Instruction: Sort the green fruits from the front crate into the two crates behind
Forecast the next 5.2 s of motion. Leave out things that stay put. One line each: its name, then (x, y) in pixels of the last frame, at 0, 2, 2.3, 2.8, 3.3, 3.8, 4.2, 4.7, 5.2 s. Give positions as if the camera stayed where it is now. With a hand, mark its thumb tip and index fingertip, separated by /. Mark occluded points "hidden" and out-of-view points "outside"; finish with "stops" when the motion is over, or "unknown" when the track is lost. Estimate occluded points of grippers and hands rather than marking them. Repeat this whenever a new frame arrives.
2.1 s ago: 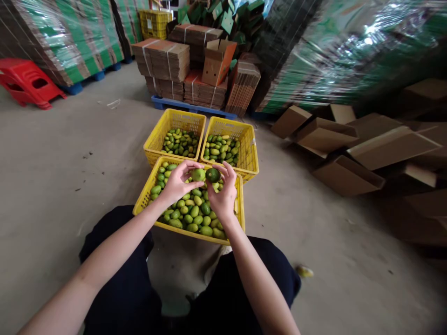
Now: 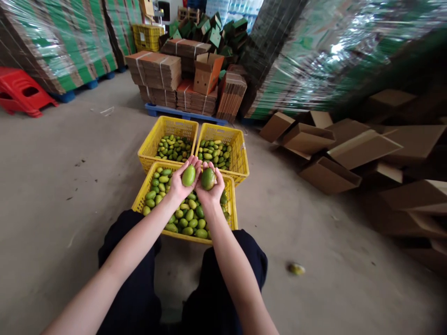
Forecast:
dark green fruit: (207, 179) (176, 296) hidden hidden hidden hidden hidden hidden hidden
left hand: (188, 163)/(191, 153) (156, 211)/(160, 204) (146, 214)/(150, 204) (140, 218)/(144, 206) (145, 216)/(150, 217) (173, 210)/(172, 209) (185, 206)/(192, 209) (180, 217)/(187, 194) (178, 215)/(183, 200)
right hand: (213, 168)/(212, 164) (162, 290)/(162, 287) unknown

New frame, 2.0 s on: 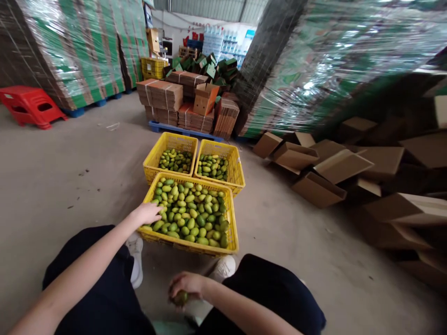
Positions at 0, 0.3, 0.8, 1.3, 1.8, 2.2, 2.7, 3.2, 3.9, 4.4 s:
large dark green fruit: hidden hidden hidden hidden hidden hidden hidden (182, 197) (182, 197) (181, 187)
left hand: (162, 215)/(165, 209) (153, 218)/(156, 209) (146, 223)/(149, 212) (150, 221)/(154, 223) (176, 216)/(176, 215) (189, 211)/(195, 214) (184, 221)/(191, 200) (182, 219)/(187, 206) (166, 211)/(178, 204) (178, 204)/(188, 191)

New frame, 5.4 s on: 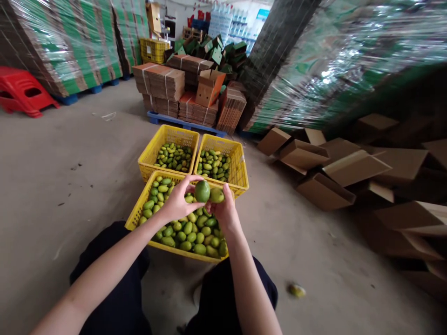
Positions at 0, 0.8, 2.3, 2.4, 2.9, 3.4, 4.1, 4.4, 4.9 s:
large dark green fruit: (203, 191) (194, 196) (186, 182) (189, 187) (186, 184) (181, 193) (176, 193) (175, 197) (177, 202)
yellow-green fruit: (217, 195) hidden (204, 190) (205, 189) (211, 185) (201, 195) (202, 196) (198, 193) (192, 187)
left hand: (204, 202)/(203, 180) (182, 200)/(198, 193) (190, 188)/(190, 176) (194, 194)/(195, 179) (183, 182)/(182, 171) (183, 176)/(187, 182) (179, 175)/(180, 180) (176, 179)/(178, 180) (177, 185)/(186, 183)

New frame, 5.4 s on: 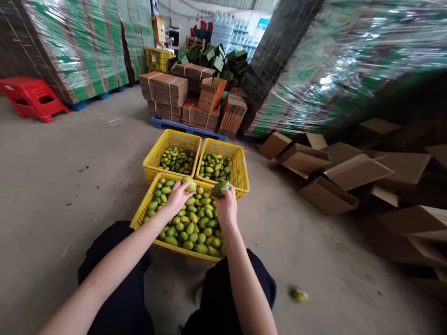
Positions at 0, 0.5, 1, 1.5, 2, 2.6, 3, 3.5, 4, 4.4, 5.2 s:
large dark green fruit: (221, 189) (211, 194) (207, 197) (209, 200) (212, 205) (212, 200) (219, 188) (217, 189) (210, 191) (207, 191) (186, 165)
yellow-green fruit: (189, 184) (198, 191) (190, 189) (187, 189) (186, 193) (193, 189) (202, 183) (191, 183) (189, 184) (192, 185) (159, 187)
left hand: (189, 182)/(189, 179) (205, 198)/(202, 185) (190, 181)/(198, 183) (189, 178)/(195, 184) (190, 183)/(194, 186) (189, 184)/(195, 188) (202, 191)/(201, 178) (188, 179)/(195, 171) (184, 176)/(190, 167) (188, 178)/(192, 168) (156, 181)/(159, 172)
right hand: (222, 188)/(222, 184) (206, 197)/(209, 189) (209, 191)/(208, 189) (213, 193)/(203, 191) (212, 189)/(208, 195) (213, 192)/(209, 195) (213, 190)/(214, 182) (221, 189)/(220, 185) (220, 182)/(214, 180) (222, 187)/(213, 176) (188, 175)/(186, 178)

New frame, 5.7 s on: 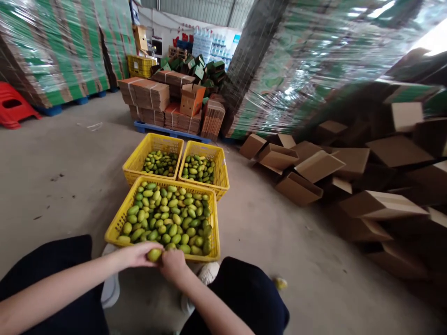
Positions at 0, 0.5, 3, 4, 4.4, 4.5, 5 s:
yellowish olive fruit: hidden hidden (203, 205) (188, 194) (186, 189) (182, 189) (176, 196)
right hand: (159, 269)/(161, 262) (163, 275)/(160, 273) (203, 196)/(202, 198) (185, 199)/(185, 191) (180, 195)/(187, 186) (177, 194)/(186, 187) (176, 189)/(179, 190)

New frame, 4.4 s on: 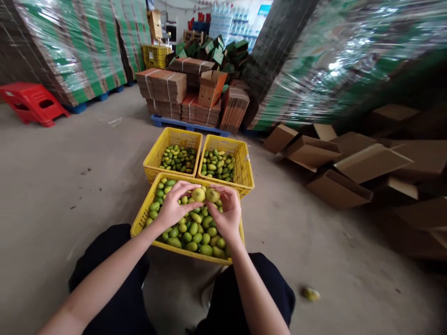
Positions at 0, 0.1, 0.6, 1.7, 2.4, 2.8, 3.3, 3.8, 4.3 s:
yellowish olive fruit: (212, 195) (208, 194) (200, 201) (208, 200) hidden hidden (186, 193) (184, 186) (190, 194)
pale yellow fruit: (198, 195) (192, 193) (190, 197) (180, 197) (181, 203) (184, 203) (218, 199) (212, 197) (202, 196)
left hand: (201, 203)/(198, 189) (195, 196)/(194, 187) (194, 191)/(196, 193) (184, 180)/(184, 186) (181, 189)/(187, 183) (183, 189)/(191, 187) (182, 188)/(188, 185) (185, 184)/(185, 179) (196, 204)/(192, 187)
right hand: (205, 201)/(214, 192) (202, 201)/(212, 192) (201, 195)/(203, 194) (210, 186)/(203, 193) (172, 204)/(181, 188) (179, 204)/(182, 194) (223, 197)/(222, 191) (208, 201)/(211, 189) (204, 201)/(201, 189)

